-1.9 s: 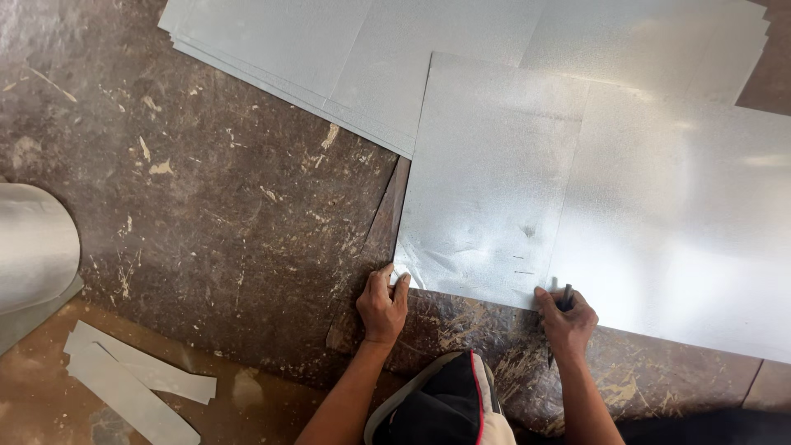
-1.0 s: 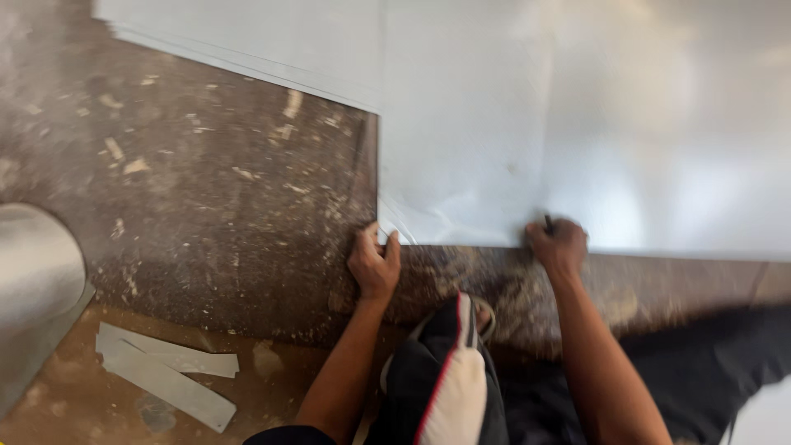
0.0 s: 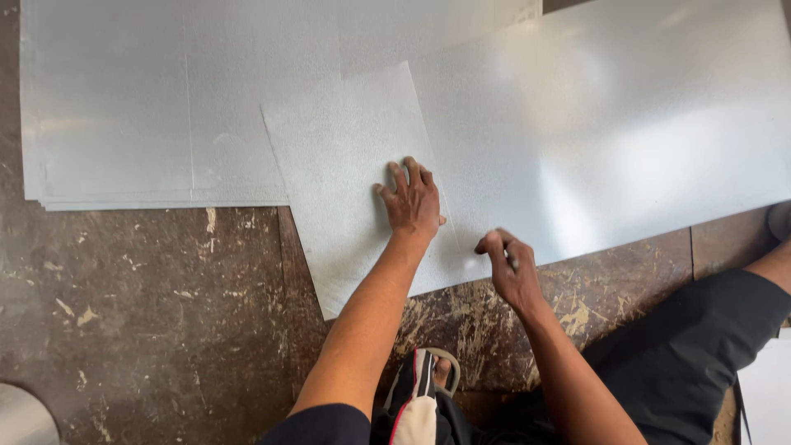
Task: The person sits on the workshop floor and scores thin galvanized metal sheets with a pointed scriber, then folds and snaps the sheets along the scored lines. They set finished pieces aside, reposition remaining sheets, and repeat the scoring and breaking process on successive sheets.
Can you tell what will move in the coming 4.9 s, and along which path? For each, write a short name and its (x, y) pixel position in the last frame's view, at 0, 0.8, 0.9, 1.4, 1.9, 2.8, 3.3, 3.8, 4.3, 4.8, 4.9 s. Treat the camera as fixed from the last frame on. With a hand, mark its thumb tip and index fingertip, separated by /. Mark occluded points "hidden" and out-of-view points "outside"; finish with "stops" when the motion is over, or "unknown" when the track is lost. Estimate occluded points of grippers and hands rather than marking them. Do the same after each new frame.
pointed metal scriber: (509, 257) (434, 68) (433, 66) (447, 144) (479, 266) (497, 318) (503, 268) (490, 248) (527, 262) (567, 277) (551, 281)
small rectangular metal template sheet: (365, 188) (367, 191) (367, 189) (361, 185) (362, 190) (371, 227) (372, 183) (387, 179) (454, 192) (451, 181) (445, 191)
long galvanized metal sheet: (544, 142) (544, 142) (544, 142) (544, 142) (544, 142) (544, 142) (544, 142) (477, 177) (332, 179) (324, 206) (313, 227)
left hand: (441, 224)/(419, 167) (447, 225)/(424, 169) (447, 224)/(424, 169) (447, 225)/(424, 171) (444, 217)/(419, 164) (460, 279)/(435, 218) (367, 276)/(327, 256) (326, 262)/(312, 261) (325, 249)/(292, 249) (267, 258)/(254, 264) (232, 275)/(209, 276)
right hand: (496, 235)/(483, 255) (424, 52)/(420, 77) (420, 49)/(418, 75) (434, 139)/(444, 158) (472, 260)/(481, 279) (488, 314)/(495, 331) (494, 263)/(491, 244) (460, 247)/(477, 243) (516, 253)/(524, 252) (548, 266)/(558, 281) (535, 270)/(537, 267)

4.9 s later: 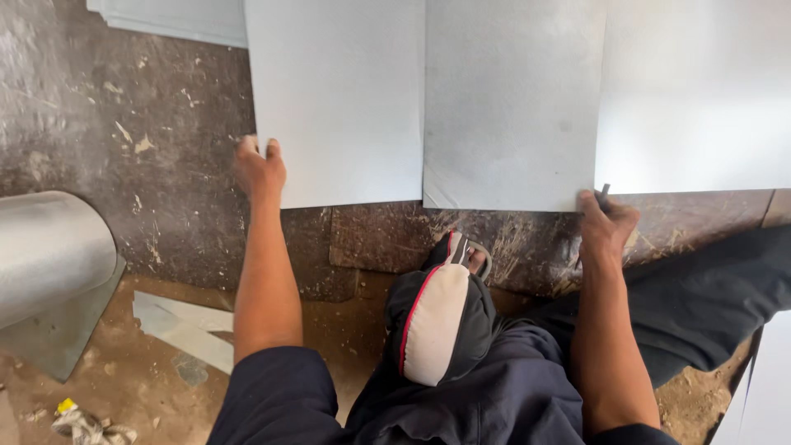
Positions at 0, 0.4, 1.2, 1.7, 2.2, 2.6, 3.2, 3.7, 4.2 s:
pointed metal scriber: (599, 208) (593, 193) (595, 197) (594, 195) (591, 191) (593, 189) (593, 192) (595, 189) (581, 172)
small rectangular metal template sheet: (513, 93) (499, 123) (501, 146) (501, 144) (500, 77) (500, 76) (504, 131) (505, 113) (481, 87)
long galvanized metal sheet: (371, 99) (361, 115) (340, 158) (337, 156) (612, 64) stops
left hand: (280, 135)/(258, 131) (422, 174)/(402, 110) (429, 168)/(418, 114) (429, 172)/(414, 112) (424, 172)/(416, 113) (425, 171)/(416, 114) (429, 174)/(419, 118) (422, 176)/(413, 114) (417, 160)/(406, 113)
right hand: (586, 193)/(588, 191) (578, 194)/(585, 183) (579, 188)/(584, 184) (579, 190)/(583, 186) (575, 181)/(583, 180) (577, 179)/(585, 180) (577, 185)/(579, 182) (582, 178)/(590, 176) (555, 167)/(574, 170)

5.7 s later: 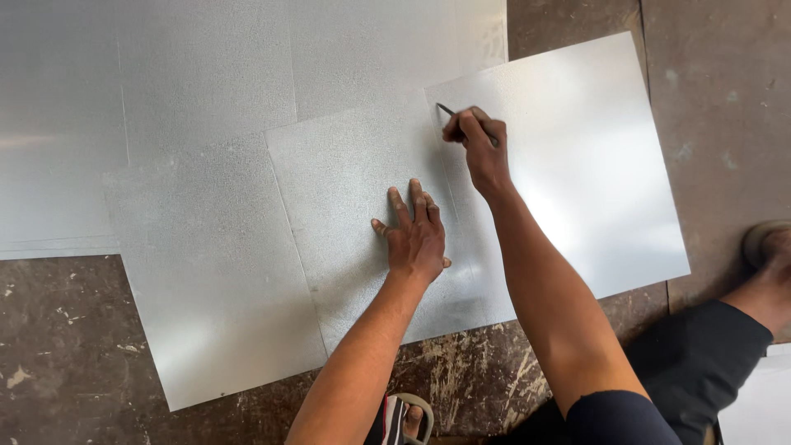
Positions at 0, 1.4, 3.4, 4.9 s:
pointed metal scriber: (466, 124) (498, 298) hidden (543, 303)
small rectangular metal template sheet: (377, 225) (374, 215) hidden (442, 266)
long galvanized metal sheet: (531, 179) (531, 179) (186, 298) (272, 323)
left hand: (450, 266)/(426, 195) (451, 260)/(428, 193) (305, 290)/(269, 253) (367, 311)/(344, 266)
right hand: (462, 107)/(448, 131) (498, 287)/(499, 311) unknown

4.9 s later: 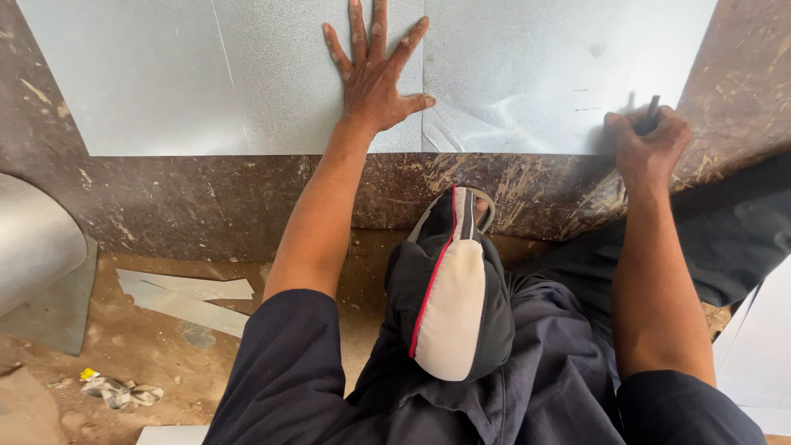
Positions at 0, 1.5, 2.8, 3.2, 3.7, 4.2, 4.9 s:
pointed metal scriber: (649, 119) (648, 121) (654, 123) (623, 114) (621, 112) (700, 101) outside
small rectangular metal template sheet: (534, 62) outside (538, 63) (512, 34) outside outside outside
long galvanized metal sheet: (346, 68) outside stops
left hand: (437, 99)/(430, 21) (436, 97)/(431, 16) (436, 104)/(433, 20) (452, 66)/(435, 12) (590, 71)/outside (587, 73)/outside (596, 72)/outside
right hand: (620, 120)/(624, 119) (617, 111)/(627, 122) (625, 111)/(634, 122) (595, 119)/(609, 127) (599, 103)/(610, 130) (696, 54)/(656, 87) outside

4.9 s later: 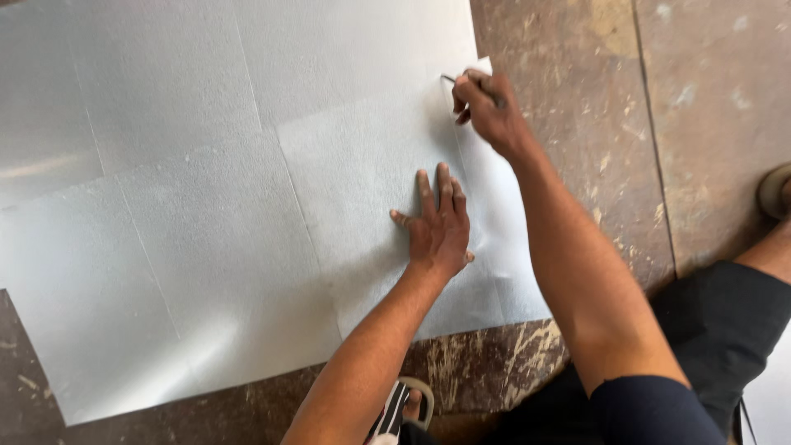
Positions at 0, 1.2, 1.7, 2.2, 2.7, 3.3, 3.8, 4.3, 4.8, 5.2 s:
pointed metal scriber: (471, 89) (539, 299) (528, 370) (569, 318) (569, 275) (561, 280) (510, 179) (506, 274) stops
small rectangular metal template sheet: (389, 222) (385, 212) (381, 238) (390, 205) (397, 210) (386, 192) (342, 118) (325, 111) (330, 106) (303, 224)
long galvanized metal sheet: (247, 253) (247, 253) (247, 253) (247, 253) (260, 283) (228, 273) (150, 223) (643, 408) stops
left hand: (473, 261)/(453, 178) (490, 318)/(458, 243) (487, 315)/(461, 244) (476, 298)/(458, 234) (379, 342)/(360, 302) (351, 304)/(364, 283) (306, 228)/(306, 197) (326, 229)/(323, 196) (343, 212)/(338, 180) (289, 359)/(291, 335)
right hand: (455, 71)/(456, 103) (520, 284)/(514, 305) (516, 364)/(524, 384) (555, 312)/(550, 287) (538, 268)/(549, 277) (526, 272)/(533, 266) (474, 182)/(486, 189) (478, 267)/(482, 276) stops

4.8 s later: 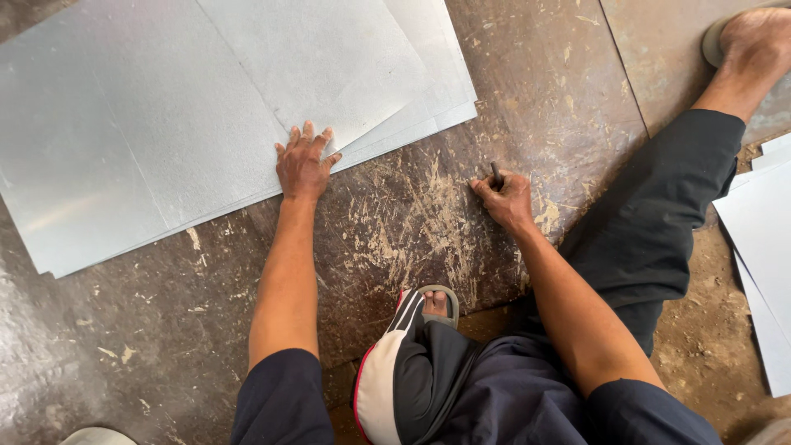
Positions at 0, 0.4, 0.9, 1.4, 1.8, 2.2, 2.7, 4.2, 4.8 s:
pointed metal scriber: (497, 178) (496, 176) (670, 249) outside outside outside hidden (542, 158) (457, 197)
small rectangular metal template sheet: (315, 56) (312, 172) (302, 234) (328, 232) (346, 231) stops
long galvanized metal sheet: (760, 241) (760, 241) (760, 241) (760, 241) outside outside hidden (523, 25) (441, 118)
left hand: (344, 151)/(335, 123) (323, 294)/(320, 272) (317, 299)/(305, 270) (390, 191)/(376, 204) (365, 185)/(351, 213) (358, 179)/(344, 212) (666, 259)/(695, 213) (347, 165)/(343, 145) (286, 233)/(266, 221)
right hand: (470, 176)/(479, 188) (474, 176)/(480, 190) (666, 216)/(636, 221) outside outside outside unknown

